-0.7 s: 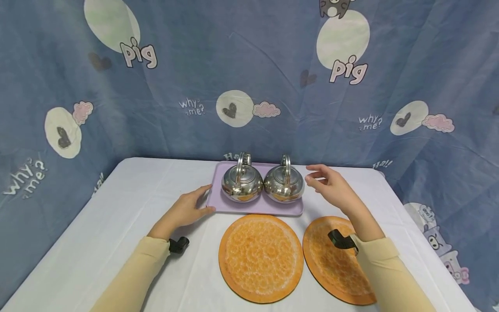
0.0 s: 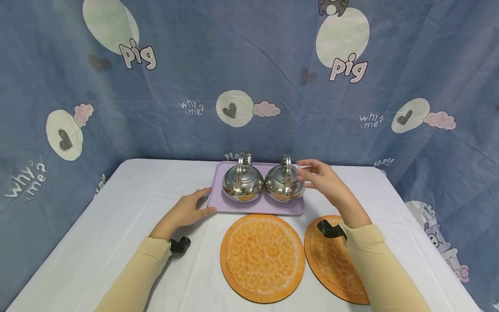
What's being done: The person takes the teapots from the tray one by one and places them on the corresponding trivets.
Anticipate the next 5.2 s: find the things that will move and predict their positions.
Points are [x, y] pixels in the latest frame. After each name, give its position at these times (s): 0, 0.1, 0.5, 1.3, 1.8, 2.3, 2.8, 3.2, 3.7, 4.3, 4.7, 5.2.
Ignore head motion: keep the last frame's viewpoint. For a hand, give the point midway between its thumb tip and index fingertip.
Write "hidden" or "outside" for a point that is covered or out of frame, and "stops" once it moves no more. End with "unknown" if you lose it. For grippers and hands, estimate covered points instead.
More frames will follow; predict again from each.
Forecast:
stainless steel teapot: [285, 183] [285, 183] [285, 183] [285, 183] [285, 182] [286, 183] [294, 182] [303, 184] [314, 188] [333, 200] [341, 208] [351, 221]
right hand: [290, 166] [288, 164] [284, 161] [281, 157] [281, 157] [284, 155] [293, 155] [303, 156] [317, 160] [335, 174] [346, 184] [357, 197]

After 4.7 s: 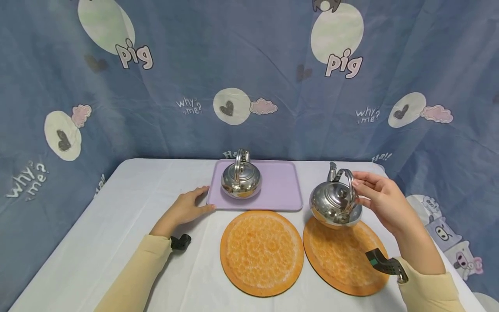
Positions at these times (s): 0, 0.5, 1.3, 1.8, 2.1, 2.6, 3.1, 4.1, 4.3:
stainless steel teapot: [336, 203] [346, 215] [350, 228] stops
right hand: [341, 179] [352, 192] [356, 206] [357, 206] [356, 206] [357, 204] [362, 195] [314, 175] [294, 169]

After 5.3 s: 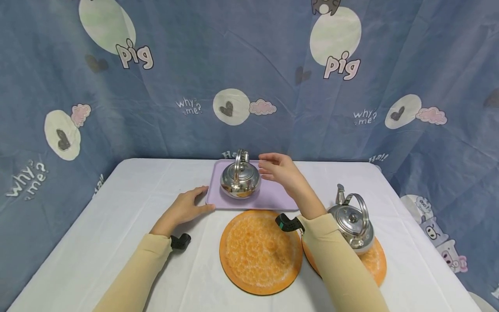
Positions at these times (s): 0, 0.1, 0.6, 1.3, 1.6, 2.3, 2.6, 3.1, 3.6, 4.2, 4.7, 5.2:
stainless steel teapot: [240, 179] [240, 179] [240, 179] [240, 179] [240, 179] [237, 180] [240, 179] [246, 181] [250, 184] [255, 190] [259, 198] [264, 209]
right hand: [252, 159] [249, 159] [239, 158] [232, 154] [230, 153] [228, 155] [231, 153] [239, 153] [245, 156] [251, 162] [255, 171] [261, 182]

